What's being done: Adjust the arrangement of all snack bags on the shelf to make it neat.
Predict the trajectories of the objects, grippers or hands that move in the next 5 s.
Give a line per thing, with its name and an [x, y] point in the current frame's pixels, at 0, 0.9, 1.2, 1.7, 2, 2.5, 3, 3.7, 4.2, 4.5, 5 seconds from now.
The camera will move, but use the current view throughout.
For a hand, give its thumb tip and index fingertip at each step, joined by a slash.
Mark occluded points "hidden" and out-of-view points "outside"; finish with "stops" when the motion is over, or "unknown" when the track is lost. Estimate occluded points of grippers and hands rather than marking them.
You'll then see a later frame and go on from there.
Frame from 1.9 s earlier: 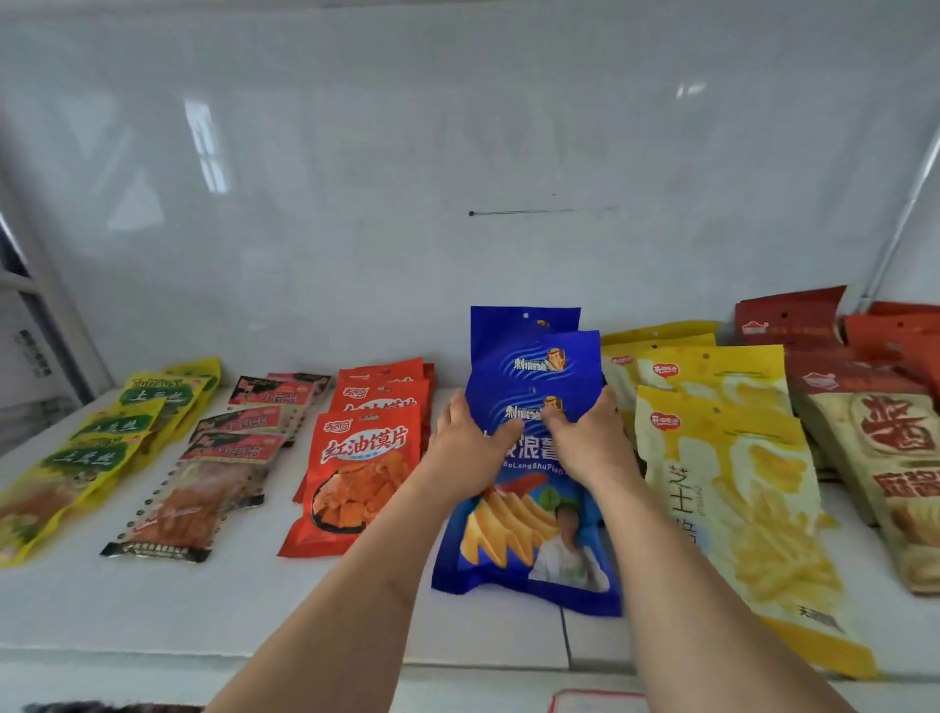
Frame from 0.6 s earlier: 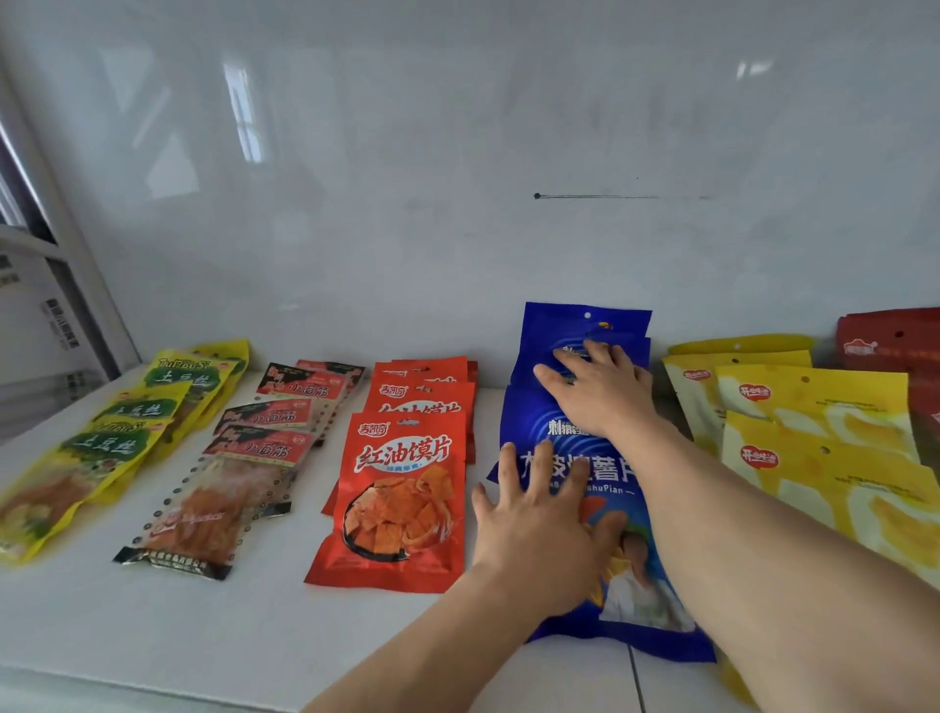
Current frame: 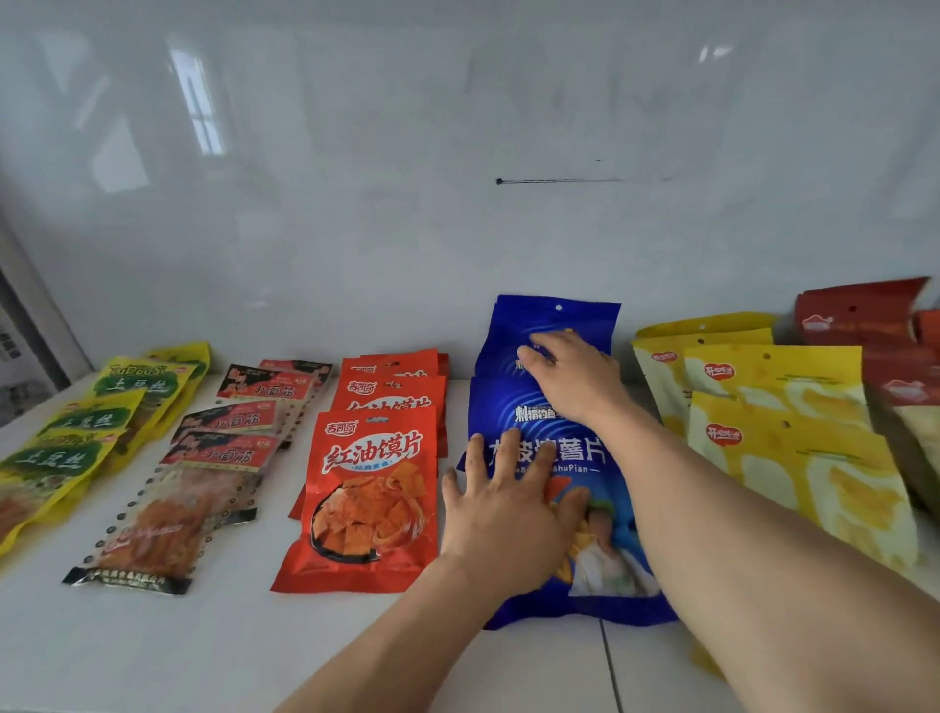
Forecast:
yellow cheese crisp bags: [808, 515] [808, 515] [808, 515] [808, 515] [808, 515] [808, 515] [825, 538] [814, 528] [784, 515] [780, 510] [808, 513]
left hand: [580, 484]/[548, 436] [525, 450]/[481, 411] [521, 443]/[482, 417] [520, 435]/[478, 405] [524, 419]/[473, 385] [661, 464]/[621, 405] [842, 546]/[739, 459] [825, 465]/[696, 415] [799, 453]/[685, 404] [789, 455]/[689, 405] [870, 487]/[772, 427]
right hand: [523, 344]/[534, 335] [579, 406]/[627, 393] [574, 415]/[601, 419] [564, 404]/[590, 410] [567, 395]/[619, 378] [690, 378]/[702, 349] [835, 443]/[898, 429] [847, 415]/[838, 413] [800, 422]/[804, 420] [783, 423]/[833, 391] [734, 377]/[735, 346]

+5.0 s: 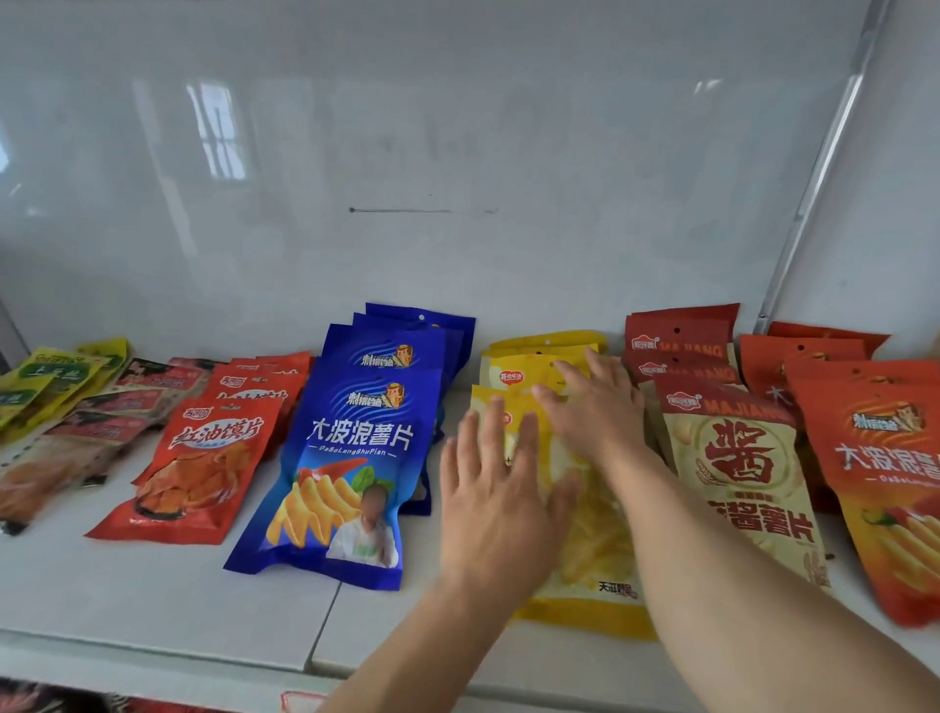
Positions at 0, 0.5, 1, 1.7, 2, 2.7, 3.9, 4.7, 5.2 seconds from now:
yellow cheese crisp bags: [558, 500] [550, 494] [547, 497] [542, 504] [543, 503] [532, 516] stops
beige and red sesame chip bags: [746, 500] [746, 500] [746, 500] [746, 500] [746, 500] [746, 500] [718, 510] [741, 513] [729, 511]
left hand: [573, 472]/[530, 423] [589, 517]/[553, 451] [587, 506]/[545, 442] [555, 459]/[508, 414] [555, 455]/[507, 409] [710, 442]/[645, 397] [702, 409]/[665, 419] [727, 422]/[663, 381] [796, 512]/[726, 447]
right hand: [536, 383]/[558, 358] [530, 380]/[546, 378] [553, 360]/[581, 356] [558, 390]/[582, 395] [563, 386]/[625, 383] [736, 367]/[744, 354] [723, 378]/[724, 403] [689, 351]/[708, 326] [648, 367]/[652, 355]

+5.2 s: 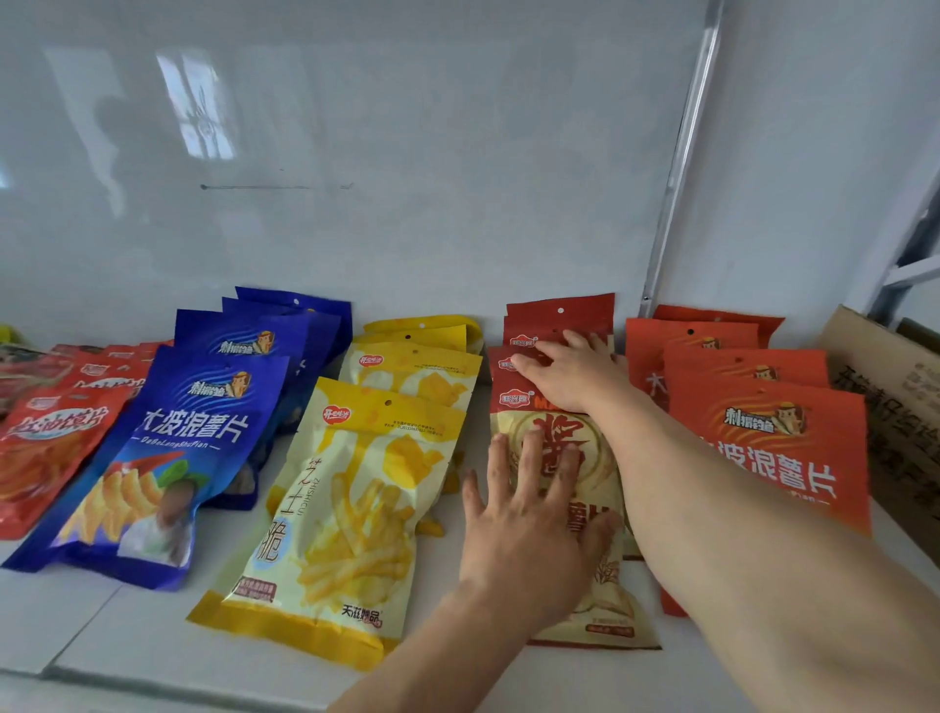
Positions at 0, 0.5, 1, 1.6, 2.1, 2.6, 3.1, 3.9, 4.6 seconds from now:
orange wavy chip bags: [778, 485] [778, 485] [778, 485] [751, 505] [721, 501] [721, 507] [715, 504] [733, 504] [728, 507]
left hand: [608, 511]/[568, 440] [603, 510]/[568, 440] [601, 506]/[565, 440] [766, 466]/[664, 406] [734, 442]/[657, 431] [725, 393]/[658, 396] [714, 371]/[673, 387] [822, 513]/[744, 450] [810, 511]/[741, 449]
right hand: [514, 354]/[537, 341] [515, 360]/[535, 361] [539, 336]/[551, 331] [799, 386]/[837, 366] [782, 419]/[803, 416] [785, 382]/[786, 387] [764, 386]/[777, 384] [710, 364]/[716, 348] [704, 372]/[697, 383]

